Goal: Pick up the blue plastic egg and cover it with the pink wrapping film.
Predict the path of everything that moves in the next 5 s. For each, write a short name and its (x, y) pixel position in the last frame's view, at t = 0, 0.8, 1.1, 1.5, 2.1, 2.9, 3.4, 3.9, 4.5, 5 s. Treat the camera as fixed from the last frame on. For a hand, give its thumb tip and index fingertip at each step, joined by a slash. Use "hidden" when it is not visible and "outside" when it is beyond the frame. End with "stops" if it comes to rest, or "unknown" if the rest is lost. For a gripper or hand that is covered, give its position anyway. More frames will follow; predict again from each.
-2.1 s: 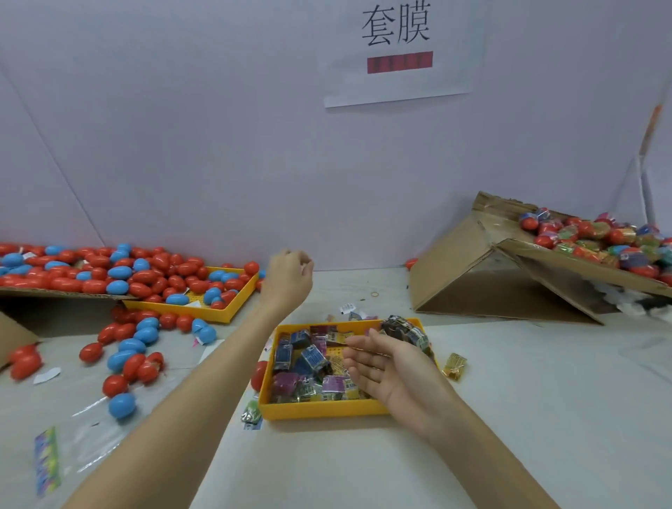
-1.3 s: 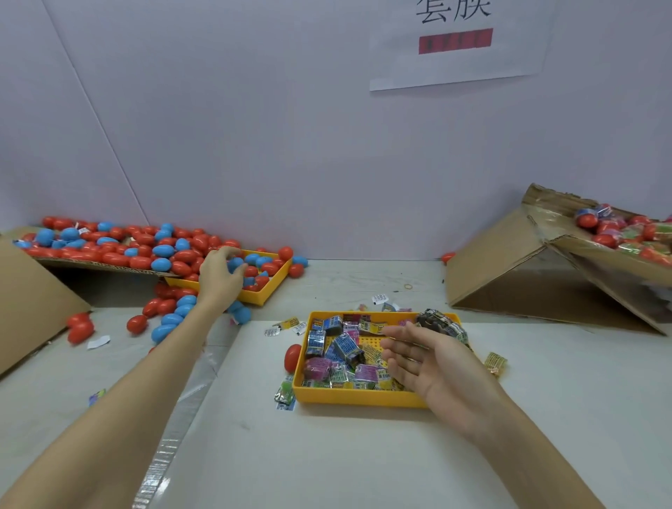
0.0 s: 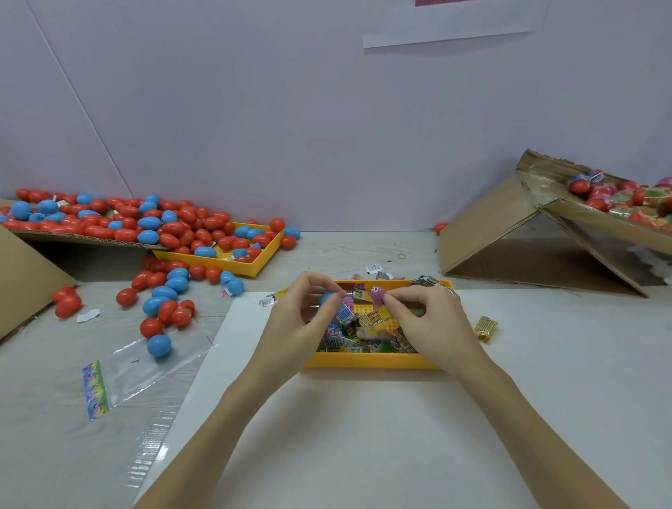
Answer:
blue plastic egg: (329, 301) (320, 313) (332, 311) (341, 300) (365, 301) (359, 300) (360, 299) (355, 298) stops
pink wrapping film: (378, 296) (373, 306) (379, 306) (386, 297) (375, 290) (372, 291) (376, 292) (364, 290) stops
left hand: (336, 293)/(339, 292) (359, 309)/(364, 294) (360, 310)/(350, 283) (358, 296)/(363, 290) (369, 311)/(361, 282) (363, 307)/(358, 283) (363, 304)/(359, 279) (360, 305)/(358, 278) (364, 306)/(361, 275) (358, 303)/(358, 272)
right hand: (387, 294)/(376, 297) (384, 281)/(366, 290) (381, 297)/(374, 295) (390, 275)/(382, 286) (382, 280)/(379, 285) (382, 276)/(371, 285) (388, 273)/(371, 285) (375, 285)/(366, 289) (372, 298)/(368, 296) (369, 299)/(367, 293)

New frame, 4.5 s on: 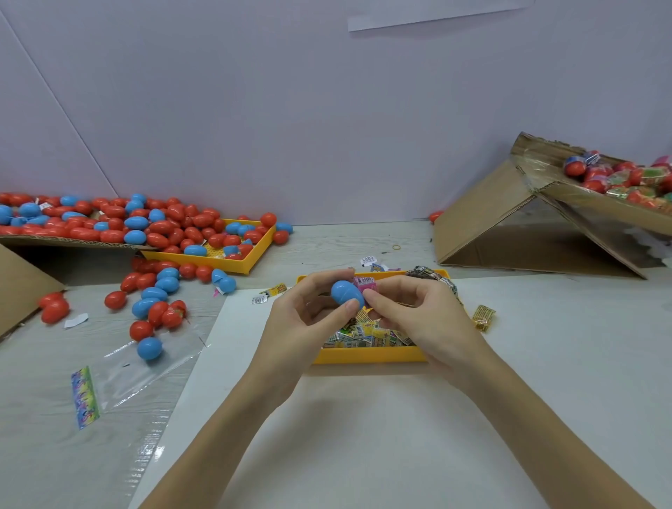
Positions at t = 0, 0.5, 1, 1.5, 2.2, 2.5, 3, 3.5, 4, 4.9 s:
blue plastic egg: (346, 294) (343, 292) (343, 293) (345, 293) (342, 295) (337, 292) (339, 291) (342, 286) (348, 293) (398, 258)
pink wrapping film: (365, 284) (360, 281) (363, 277) (365, 290) (360, 293) (355, 292) (356, 286) (360, 285) (359, 297) (402, 258)
left hand: (357, 300)/(354, 268) (351, 297)/(350, 265) (352, 295)/(352, 268) (349, 295)/(351, 267) (346, 297)/(353, 271) (353, 299)/(354, 276) (356, 306)/(347, 262) (353, 297)/(349, 264) (352, 309)/(349, 272) (332, 292)/(326, 246)
right hand: (366, 291)/(362, 289) (363, 293)/(360, 286) (370, 281)/(361, 281) (374, 276)/(365, 299) (370, 280)/(360, 296) (364, 284)/(351, 295) (359, 296)/(353, 291) (362, 292)/(341, 295) (361, 285)/(340, 300) (404, 249)/(381, 260)

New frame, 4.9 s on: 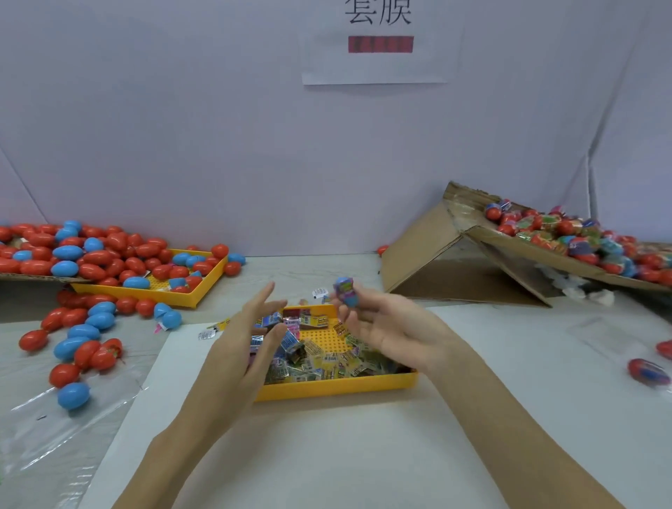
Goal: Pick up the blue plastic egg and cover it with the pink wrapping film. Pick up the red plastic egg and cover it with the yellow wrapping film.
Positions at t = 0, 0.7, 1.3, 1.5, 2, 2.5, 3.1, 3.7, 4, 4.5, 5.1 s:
blue plastic egg: (345, 292) (552, 235) stops
pink wrapping film: (346, 294) (541, 225) hidden hidden hidden hidden hidden hidden hidden hidden hidden
red plastic egg: (219, 251) (219, 251) (225, 246) (258, 277) (282, 330) (283, 328) (268, 354) (269, 360) (277, 337) (306, 342) (303, 341)
yellow wrapping film: hidden hidden hidden hidden (325, 357) (328, 322) (319, 325) (307, 337) (325, 323) (326, 325) (319, 324)
left hand: (282, 326)/(277, 281) (203, 270)/(192, 267) (227, 255)/(225, 248) (278, 281)/(263, 265) (301, 325)/(303, 310) (285, 315)/(298, 300) (276, 309)/(288, 333) (310, 342)/(304, 343) (294, 334)/(284, 321) (309, 337)/(314, 315) (305, 333)/(312, 313)
right hand: (351, 283)/(330, 293) (340, 308)/(324, 321) (332, 320)/(323, 331) (324, 341)/(315, 339) (324, 356)/(326, 346) (332, 312)/(324, 317) (317, 328)/(311, 302) (312, 336)/(307, 335) (327, 318)/(324, 325) (331, 319)/(325, 311) (327, 316)/(320, 319)

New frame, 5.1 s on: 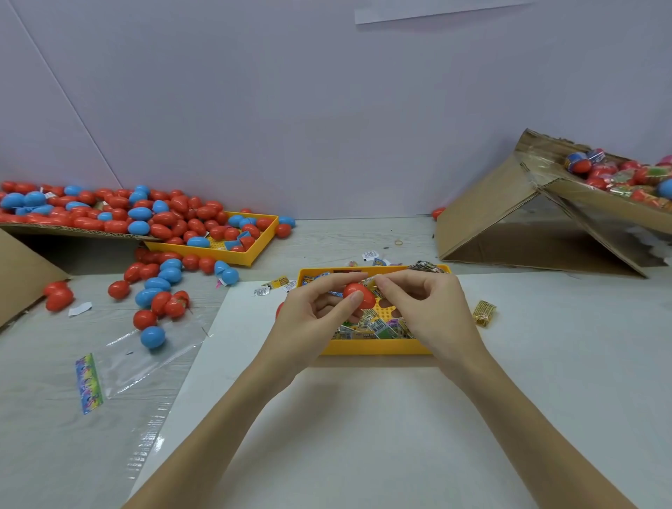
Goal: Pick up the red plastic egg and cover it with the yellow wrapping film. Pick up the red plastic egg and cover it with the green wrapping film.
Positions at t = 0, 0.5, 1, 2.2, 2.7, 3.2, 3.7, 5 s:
red plastic egg: (359, 296) (354, 295) (355, 294) (352, 282) (353, 282) (357, 283) hidden hidden
yellow wrapping film: (372, 283) (363, 282) (368, 286) (369, 279) (358, 293) (358, 292) hidden hidden
left hand: (358, 292)/(365, 272) (354, 292)/(359, 279) (355, 292)/(360, 278) (363, 296)/(355, 264) (346, 280)/(354, 256) (340, 279)/(353, 255) (324, 270)/(329, 273) (249, 220)/(242, 219)
right hand: (381, 276)/(373, 279) (374, 274)/(373, 274) (377, 275)/(374, 287) (365, 280)/(360, 279) (362, 275)/(343, 287) (362, 273)/(353, 280) (486, 198)/(511, 152) (369, 301)/(373, 295)

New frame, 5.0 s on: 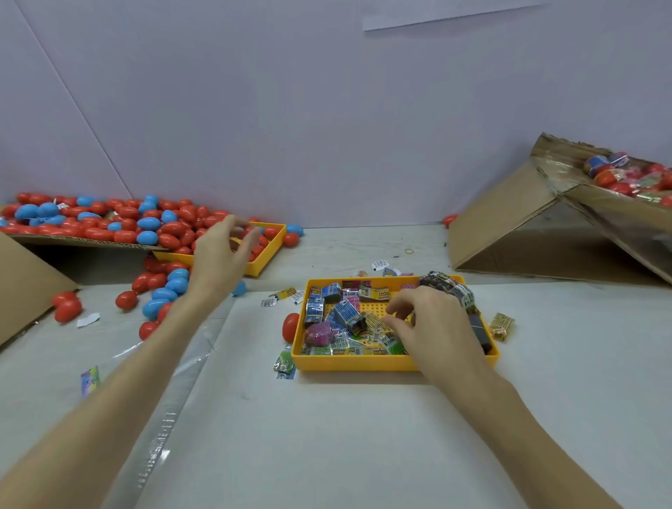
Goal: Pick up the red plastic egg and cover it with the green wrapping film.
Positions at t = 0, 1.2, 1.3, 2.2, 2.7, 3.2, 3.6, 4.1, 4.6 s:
red plastic egg: hidden (323, 304) (326, 302) (334, 313) (337, 322) (324, 315) (324, 310) (330, 323) (344, 315)
green wrapping film: hidden hidden (396, 325) (389, 313) (365, 328) (353, 320) (360, 304) (357, 319) (374, 297)
left hand: (255, 230)/(249, 229) (320, 294)/(328, 292) (319, 292)/(331, 291) (339, 315)/(347, 298) (353, 320)/(356, 316) (341, 315)/(342, 307) (348, 307)/(343, 295) (353, 323)/(353, 318) (358, 324)/(344, 296)
right hand: (379, 314)/(384, 308) (394, 325)/(394, 327) (396, 311)/(391, 314) (381, 290)/(396, 318) (358, 294)/(366, 323) (355, 300)/(359, 311) (367, 298)/(362, 305) (355, 308)/(360, 269) (375, 291)/(375, 298)

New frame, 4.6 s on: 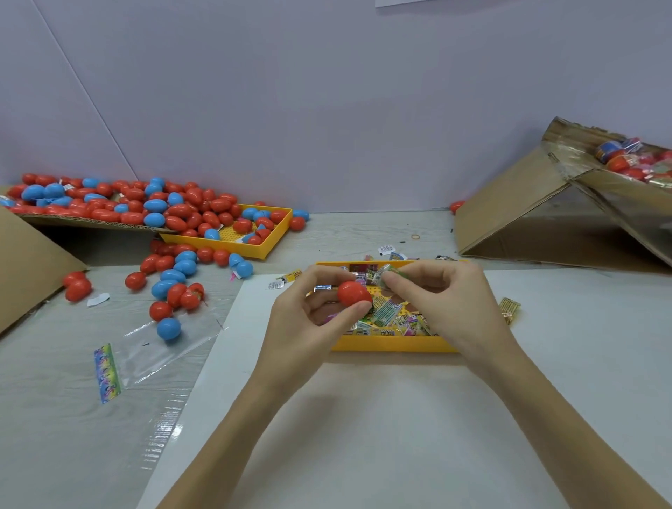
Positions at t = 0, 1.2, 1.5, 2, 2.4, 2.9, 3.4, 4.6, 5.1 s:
red plastic egg: (354, 295) (347, 291) (344, 289) (353, 286) (353, 288) (353, 291) (347, 283) (347, 278) (356, 284)
green wrapping film: (384, 278) (365, 281) (361, 278) (372, 277) (375, 285) (373, 290) (368, 280) (370, 282) (377, 283)
left hand: (368, 304)/(354, 277) (365, 296)/(353, 279) (361, 297)/(349, 273) (361, 294)/(354, 263) (360, 296)/(354, 265) (355, 292)/(354, 266) (355, 292)/(350, 263) (351, 288)/(350, 257) (370, 309)/(357, 253)
right hand: (385, 272)/(385, 279) (373, 275)/(366, 275) (368, 284)/(365, 276) (371, 285)/(375, 272) (383, 277)/(376, 282) (377, 276)/(369, 284) (365, 291)/(366, 284) (362, 290)/(367, 277) (370, 286)/(360, 291)

